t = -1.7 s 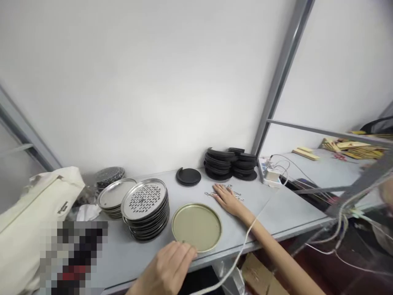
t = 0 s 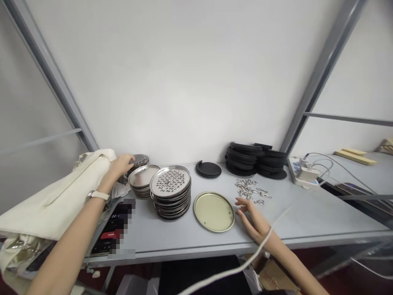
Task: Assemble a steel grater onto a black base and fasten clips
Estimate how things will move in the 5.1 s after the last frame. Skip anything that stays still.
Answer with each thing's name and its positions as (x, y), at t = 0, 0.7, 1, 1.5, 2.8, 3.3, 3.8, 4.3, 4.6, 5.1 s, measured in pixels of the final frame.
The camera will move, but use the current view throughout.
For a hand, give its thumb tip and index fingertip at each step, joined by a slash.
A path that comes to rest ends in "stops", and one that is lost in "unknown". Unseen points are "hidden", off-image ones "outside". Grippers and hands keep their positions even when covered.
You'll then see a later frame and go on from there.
flat spiked steel insert disc: (139, 160) (137, 155) (140, 140) (229, 217) (212, 206) (214, 205) (212, 208) stops
left hand: (132, 164)/(134, 161) (133, 158)/(134, 157) (136, 148)/(139, 146) (217, 233)/(226, 229) (206, 222)/(207, 225) (198, 220)/(209, 219) (195, 228)/(206, 220) (202, 231)/(206, 221) stops
right hand: (241, 211)/(236, 199) (243, 211)/(240, 199) (244, 211)/(241, 199) (245, 212)/(240, 202) (243, 220)/(233, 218) (243, 221)/(234, 219) (211, 219)/(207, 204) (211, 223)/(206, 212) (227, 201)/(219, 199) (217, 204)/(216, 196)

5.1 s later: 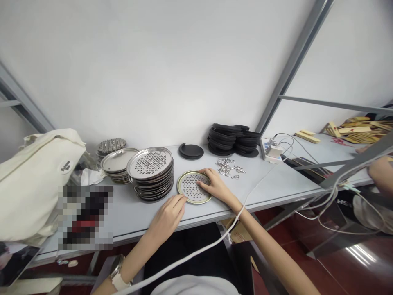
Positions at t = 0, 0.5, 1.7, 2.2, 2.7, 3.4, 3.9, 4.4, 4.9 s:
left hand: (182, 207)/(190, 199) (182, 207)/(190, 198) (182, 207)/(190, 199) (183, 207)/(191, 198) (182, 207)/(191, 199) (180, 208)/(190, 198) (112, 167)/(119, 165) (121, 170)/(123, 171) (121, 171)/(123, 170)
right hand: (199, 182)/(198, 175) (200, 182)/(197, 180) (193, 198)/(188, 191) (202, 179)/(192, 177) (202, 181)/(198, 179) (204, 180)/(197, 177) stops

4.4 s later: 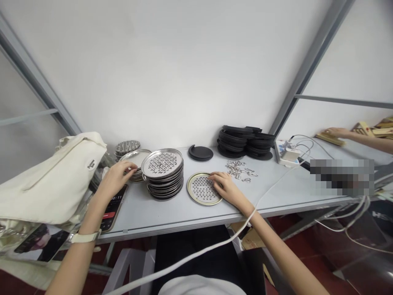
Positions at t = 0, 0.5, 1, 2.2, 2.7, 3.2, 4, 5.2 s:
rimmed perforated steel grater lid: (162, 163) (162, 163) (164, 162) (165, 145) (218, 180) (207, 185) stops
left hand: (137, 169)/(138, 169) (136, 169)/(138, 169) (159, 181)/(162, 174) (157, 168)/(161, 163) (205, 178)/(204, 179) (193, 198)/(191, 190) stops
right hand: (214, 182)/(207, 180) (215, 182)/(208, 180) (215, 182)/(208, 179) (216, 179)/(212, 173) (241, 167)/(229, 167) (216, 177)/(213, 169) (212, 179)/(209, 171) (211, 174)/(208, 176)

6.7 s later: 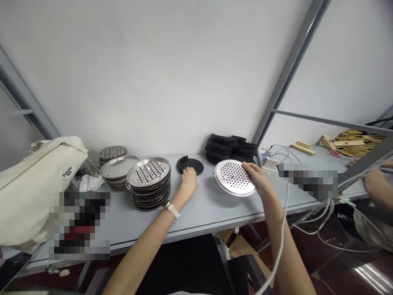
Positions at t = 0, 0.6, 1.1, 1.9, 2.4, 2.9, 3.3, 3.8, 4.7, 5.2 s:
rimmed perforated steel grater lid: (235, 177) (204, 197) (197, 193) (197, 193) (194, 193) (194, 192) hidden hidden hidden hidden
black round plastic base: (190, 166) (183, 195) (186, 195) (192, 195) (190, 195) (191, 195) (204, 181) (189, 194) stops
left hand: (190, 175)/(193, 173) (183, 218)/(178, 198) (182, 214)/(179, 195) (174, 210)/(179, 196) (173, 216)/(177, 192) (172, 211)/(175, 197) (171, 212)/(175, 202) (182, 216)/(184, 204) (178, 215)/(186, 207) (177, 215)/(186, 206)
right hand: (241, 163)/(241, 167) (213, 183)/(214, 184) (207, 182)/(207, 183) (210, 182)/(208, 183) (203, 191)/(202, 181) (191, 211)/(192, 192) (216, 173)/(214, 178) (201, 181)/(197, 182) (233, 174)/(234, 175) (234, 176)/(233, 176)

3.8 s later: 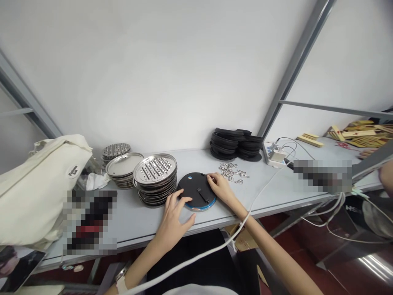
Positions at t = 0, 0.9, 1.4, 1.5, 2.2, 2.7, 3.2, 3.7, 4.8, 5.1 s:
small metal clip: hidden hidden hidden hidden hidden (233, 166) (218, 162) (209, 180) (205, 176) (204, 178)
left hand: (190, 212)/(191, 200) (186, 211)/(194, 203) (186, 212)/(194, 202) (185, 212)/(194, 202) (184, 212)/(194, 202) (184, 212)/(193, 202) (184, 212)/(193, 202) (188, 210)/(195, 200) (205, 179)/(206, 180) (205, 180)/(204, 179)
right hand: (207, 176)/(204, 178) (240, 168)/(240, 170) (241, 170)/(240, 170) (240, 168)/(238, 168) (235, 167)/(235, 168) (235, 167)/(234, 167) (223, 161)/(222, 162) (210, 180)/(210, 183) (208, 178)/(209, 175) (208, 178)/(209, 177)

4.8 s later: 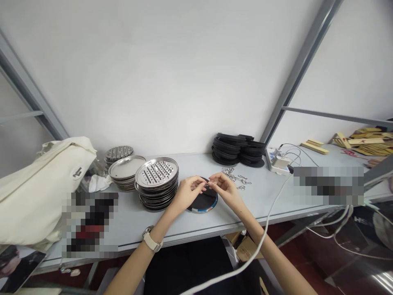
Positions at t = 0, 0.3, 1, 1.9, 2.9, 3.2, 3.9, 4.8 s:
small metal clip: (207, 181) (206, 183) (217, 190) stops
left hand: (206, 184)/(207, 185) (207, 185)/(206, 184) (212, 199)/(215, 196) (215, 195)/(216, 191) (215, 194)/(217, 189) stops
right hand: (210, 183)/(210, 180) (210, 183)/(211, 182) (220, 190)/(219, 193) (217, 189)/(219, 195) (217, 190)/(221, 197) stops

